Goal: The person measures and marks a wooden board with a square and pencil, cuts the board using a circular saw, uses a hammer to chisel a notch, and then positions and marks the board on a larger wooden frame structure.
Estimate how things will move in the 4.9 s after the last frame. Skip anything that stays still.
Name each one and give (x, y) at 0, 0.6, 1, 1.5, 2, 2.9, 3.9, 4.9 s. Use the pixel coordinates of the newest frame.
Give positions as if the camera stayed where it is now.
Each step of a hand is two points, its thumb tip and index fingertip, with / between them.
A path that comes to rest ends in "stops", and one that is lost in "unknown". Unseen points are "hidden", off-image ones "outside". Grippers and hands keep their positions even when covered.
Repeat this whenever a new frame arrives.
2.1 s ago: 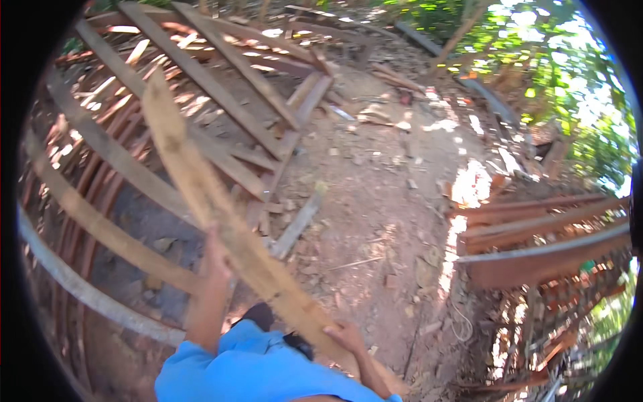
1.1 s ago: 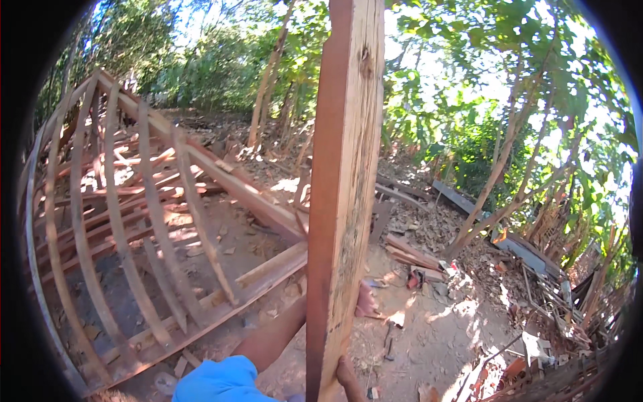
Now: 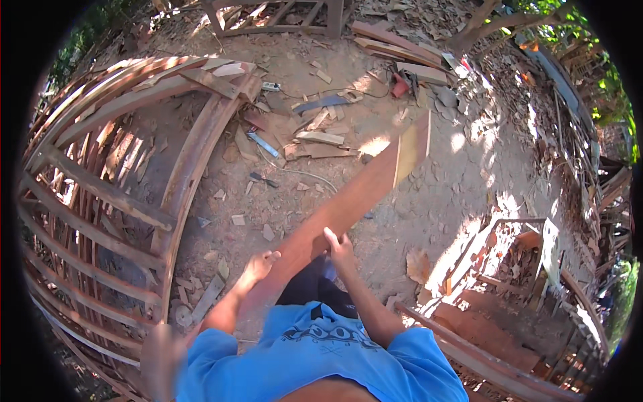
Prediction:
reddish wooden board with angled end: (316, 231) (320, 168) (328, 172) (335, 139) stops
metal try square with red label: (263, 143) (263, 143) (263, 143) (263, 143) (263, 143) (263, 143) (263, 143) (340, 121)
left hand: (279, 252)/(271, 255) (297, 186)/(296, 193) (313, 176)/(310, 183) (304, 147)/(304, 149) (333, 50)/(326, 58) (381, 15)/(380, 19) (348, 43)/(348, 40) (357, 126)/(348, 125)
right hand: (324, 228)/(328, 225) (356, 181)/(361, 185) (382, 202)/(386, 207) (379, 183)/(377, 193) (437, 123)/(432, 130) (343, 34)/(338, 39) (292, 97)/(289, 97) (337, 107)/(335, 112)

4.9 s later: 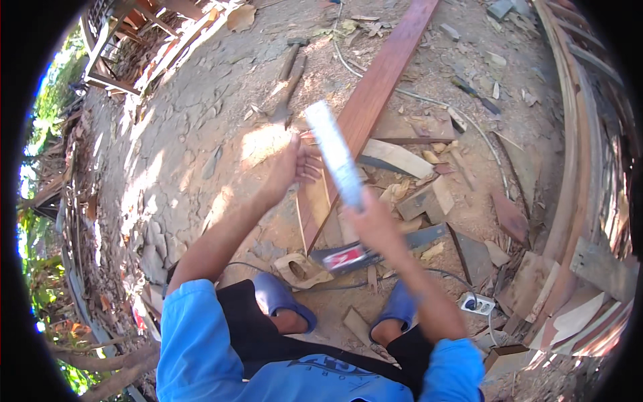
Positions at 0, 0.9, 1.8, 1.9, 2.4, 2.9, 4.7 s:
left hand: (292, 131)/(321, 154) (334, 132)/(334, 136) (335, 129)/(333, 137) (334, 129)/(332, 137) (334, 129)/(333, 135) (334, 130)/(332, 136) (328, 134)/(324, 138)
right hand: (349, 205)/(355, 197) (350, 200)/(349, 210) (345, 197)/(342, 199) (344, 197)/(341, 198) (344, 196)/(341, 197) (344, 197)/(342, 197) (379, 194)/(377, 179)

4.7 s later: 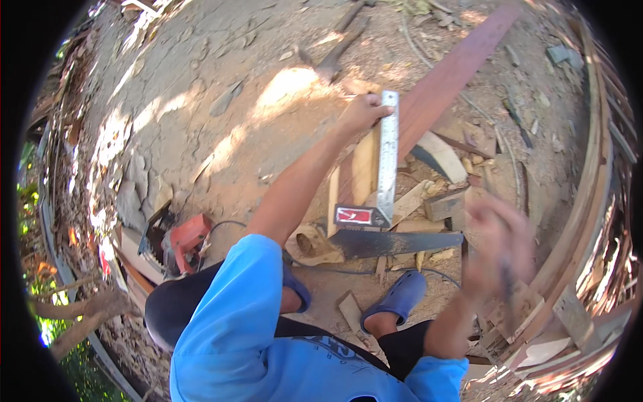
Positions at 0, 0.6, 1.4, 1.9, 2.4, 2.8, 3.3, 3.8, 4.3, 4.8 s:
metal try square with red label: (386, 169) (393, 169) (396, 162) (395, 162) (392, 160) (392, 162) (403, 128) (400, 124) (393, 162) (337, 140)
black marking pencil: (507, 291) (430, 205) (429, 186) (418, 195) (414, 195) (419, 194) (399, 160) (394, 149) (413, 225) hidden
left hand: (393, 108)/(386, 109) (404, 106)/(396, 112) (406, 106)/(398, 109) (403, 106)/(395, 112) (401, 106)/(396, 110) (404, 106)/(399, 110) (407, 109)/(401, 112) (405, 107)/(397, 112) (400, 103)/(396, 107) (267, 102)/(275, 102)
right hand: (485, 215)/(485, 196) (430, 170)/(428, 162) (421, 160)/(420, 152) (404, 174)/(398, 180) (401, 175)/(396, 180) (416, 175)/(410, 177) (394, 144)/(401, 133) (392, 135)/(397, 128) (403, 213)/(408, 208) unknown

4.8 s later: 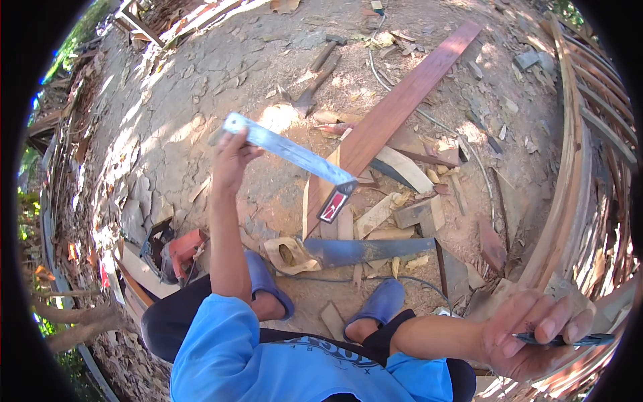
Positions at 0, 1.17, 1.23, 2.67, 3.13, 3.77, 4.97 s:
metal try square with red label: (301, 159) (231, 167) stops
red circular saw: (178, 253) (178, 253) (178, 253) (144, 223) (300, 243) (329, 202) (319, 206)
left hand: (246, 127)/(253, 128) (86, 206)/(92, 209) (94, 242)/(96, 241) (196, 272)/(205, 273) (259, 215)/(267, 220) (300, 217)/(307, 228) (312, 215)/(314, 190)
right hand: (558, 361)/(576, 319) (598, 289)/(602, 282) (583, 248)/(581, 249) (151, 219)/(156, 209) (345, 286)/(375, 238) (363, 249)/(371, 222) (360, 230)/(363, 230)

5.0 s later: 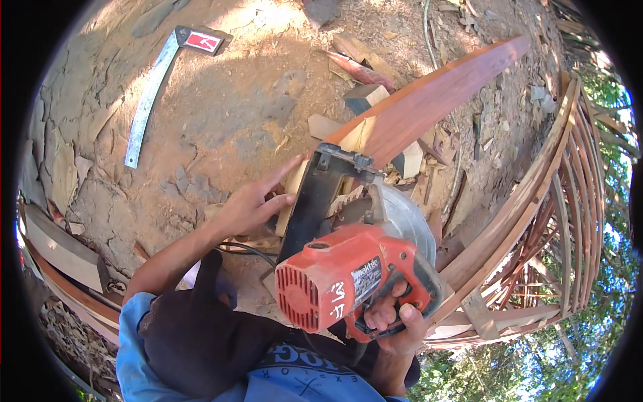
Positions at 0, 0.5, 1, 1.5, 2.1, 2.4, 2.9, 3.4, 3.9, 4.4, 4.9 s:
red circular saw: (357, 256) (358, 258) (355, 258) (356, 258) (359, 253) (361, 250) (365, 244) (375, 235) (389, 227) (378, 237) (383, 232)
left hand: (291, 200)/(297, 154) (283, 211)/(298, 167) (286, 212)/(300, 171) (286, 212)/(302, 171) (286, 211)/(299, 172) (287, 213)/(301, 174) (283, 214)/(301, 175) stops
right hand: (409, 307)/(397, 288) (409, 304)/(401, 286) (411, 302)/(399, 284) (411, 302)/(400, 283) (416, 298)/(403, 279) (419, 295)/(407, 275) (427, 286)/(412, 265) (438, 271)/(424, 253) (452, 257)/(436, 243) (437, 274)/(422, 260) (445, 265)/(431, 248)

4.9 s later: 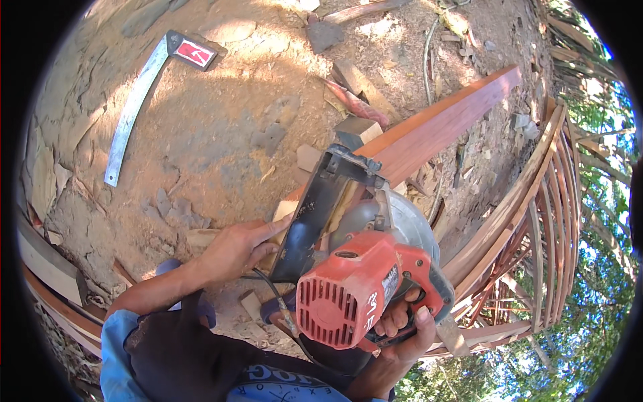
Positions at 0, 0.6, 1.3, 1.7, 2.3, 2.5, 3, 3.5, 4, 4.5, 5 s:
red circular saw: (365, 268) (371, 258) (385, 246) (400, 247) (406, 231) (407, 226) (388, 282) (135, 122) (86, 112) (94, 126) (94, 126)
left hand: (271, 249)/(289, 215) (270, 250)/(288, 217) (269, 251)/(286, 218) (275, 254)/(295, 218) (297, 243)/(286, 234) (297, 236)/(286, 231) (268, 311)/(257, 289) (199, 280)/(204, 274) (75, 249)/(87, 238) (114, 122)/(149, 111) (182, 147)/(203, 133)
right hand: (425, 310)/(412, 292) (437, 299)/(421, 280) (450, 285)/(434, 268) (462, 280)/(443, 260) (471, 270)/(443, 255) (473, 268)/(446, 257) (442, 361)/(426, 345) (70, 215)/(81, 216) (69, 187)/(62, 153) (288, 347)/(299, 337) outside/(307, 382)

